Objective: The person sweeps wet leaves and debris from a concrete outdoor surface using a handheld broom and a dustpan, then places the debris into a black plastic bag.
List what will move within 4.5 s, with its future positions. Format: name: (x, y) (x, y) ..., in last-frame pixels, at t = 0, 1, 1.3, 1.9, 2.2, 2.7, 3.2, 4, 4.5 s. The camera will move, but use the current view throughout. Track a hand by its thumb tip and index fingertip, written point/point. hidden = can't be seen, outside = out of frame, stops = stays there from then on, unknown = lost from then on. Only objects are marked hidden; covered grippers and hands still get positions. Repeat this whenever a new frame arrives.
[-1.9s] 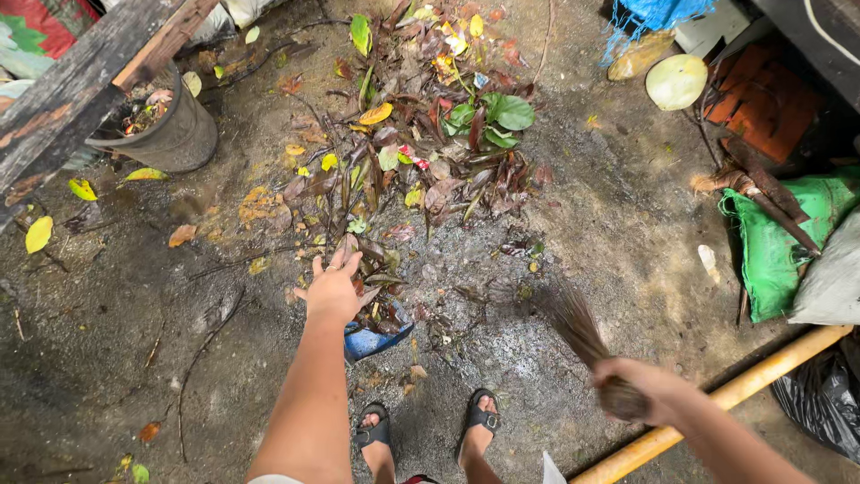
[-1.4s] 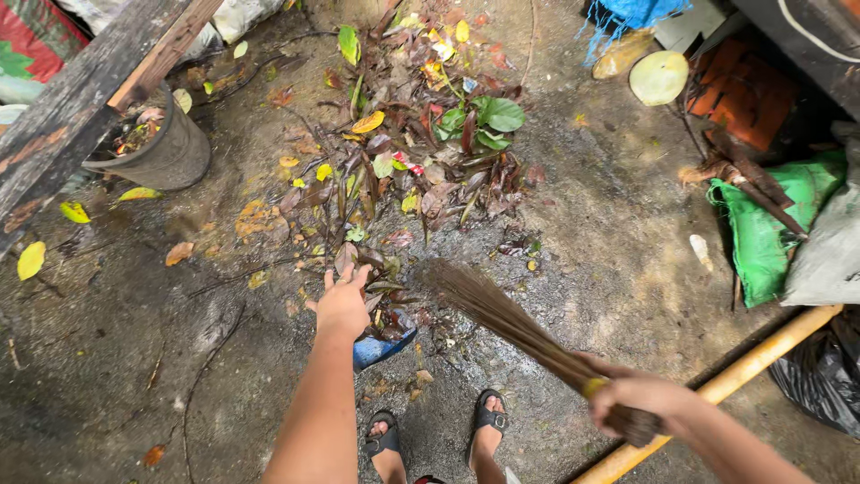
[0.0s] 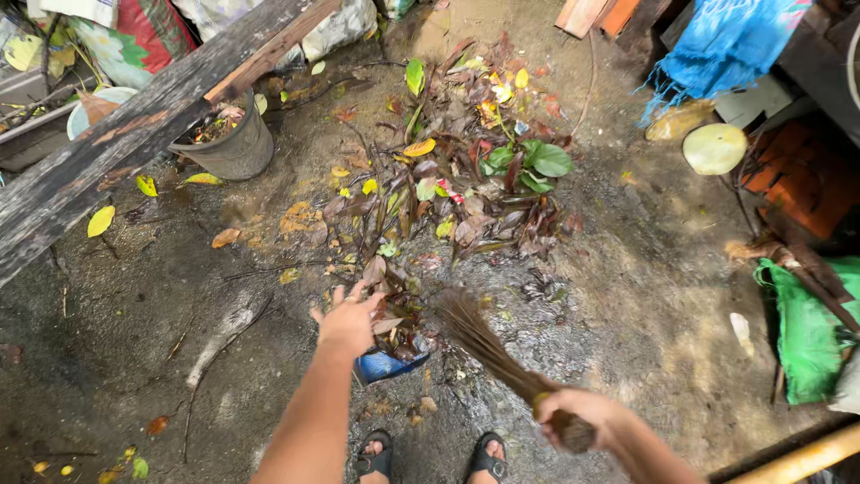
brown stick broom: (513, 372) (600, 325) (660, 307) (674, 265) (665, 218) (639, 193) (634, 206) (644, 188) (655, 201)
blue dustpan with long black handle: (390, 360) (521, 218) stops
left hand: (357, 335)/(381, 294) (471, 255)/(481, 237) (509, 236)/(520, 215) (529, 186)/(539, 170) (536, 169)/(542, 155) (541, 147)/(542, 129) (560, 158)/(562, 138) (571, 176)/(573, 152) (552, 184)/(553, 162)
right hand: (542, 417)/(531, 384) (667, 365)/(628, 339) (662, 337)/(658, 321) (729, 287)/(690, 276) (668, 237)/(667, 242) (710, 191)/(666, 195) (666, 226)/(637, 212) (658, 217)/(650, 210) (726, 207)/(681, 204)

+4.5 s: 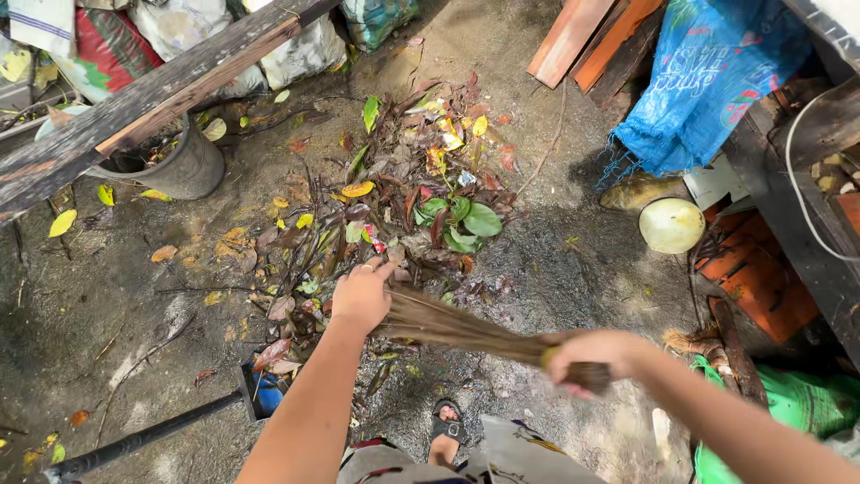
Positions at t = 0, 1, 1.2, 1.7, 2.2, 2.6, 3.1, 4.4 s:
brown stick broom: (494, 340) (509, 338) (561, 318) (436, 361) (493, 329) (412, 334) (383, 318) (320, 379)
blue dustpan with long black handle: (266, 390) (266, 390) (266, 390) (266, 390) (266, 390) (266, 390) (266, 390) (105, 455)
clump of wet leaves and debris: (293, 343) (293, 343) (293, 343) (293, 343) (293, 343) (293, 343) (293, 343) (292, 363)
left hand: (382, 295)/(392, 267) (363, 306)/(371, 273) (371, 311)/(386, 280) (346, 307)/(353, 267) (368, 296)/(377, 262) (327, 281)/(336, 244) (265, 302)/(269, 264) (97, 477)/(103, 422)
right hand: (556, 377)/(535, 344) (552, 365)/(544, 357) (569, 346)/(569, 340) (479, 390)/(461, 361) (495, 353)/(502, 355) (452, 354)/(447, 346) (393, 368)/(406, 328) (340, 430)/(364, 378)

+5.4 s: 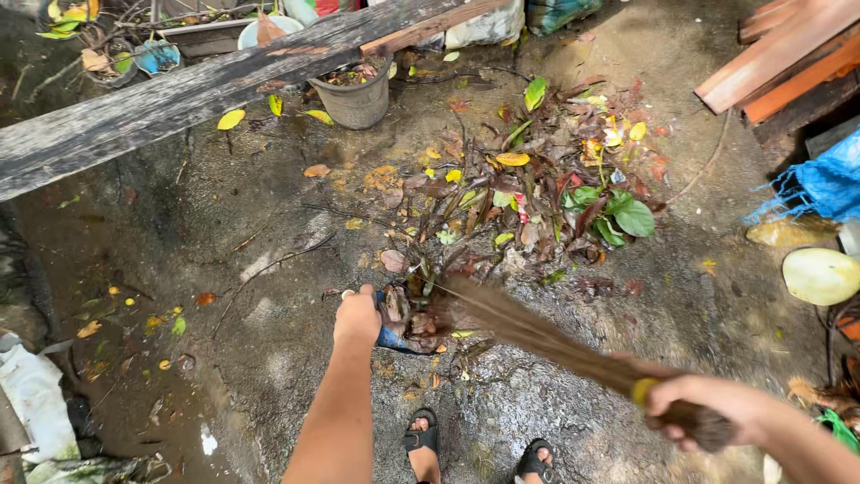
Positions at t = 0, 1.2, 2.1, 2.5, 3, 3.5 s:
brown stick broom: (578, 356) (538, 308) (518, 325) (444, 376) (583, 414) outside
blue dustpan with long black handle: (400, 325) (404, 338) (365, 334) (382, 335) (511, 430) outside
clump of wet leaves and debris: (430, 302) (409, 313) (373, 322) (388, 321) (499, 412) outside
left hand: (369, 313)/(366, 290) (381, 324)/(367, 320) (365, 320)/(358, 318) (378, 323)/(374, 321) (430, 317)/(426, 318) (554, 353)/(544, 349)
right hand: (647, 406)/(616, 361) (542, 356)/(550, 350) (536, 370)/(532, 331) (468, 429)/(467, 381) outside/(601, 413) outside

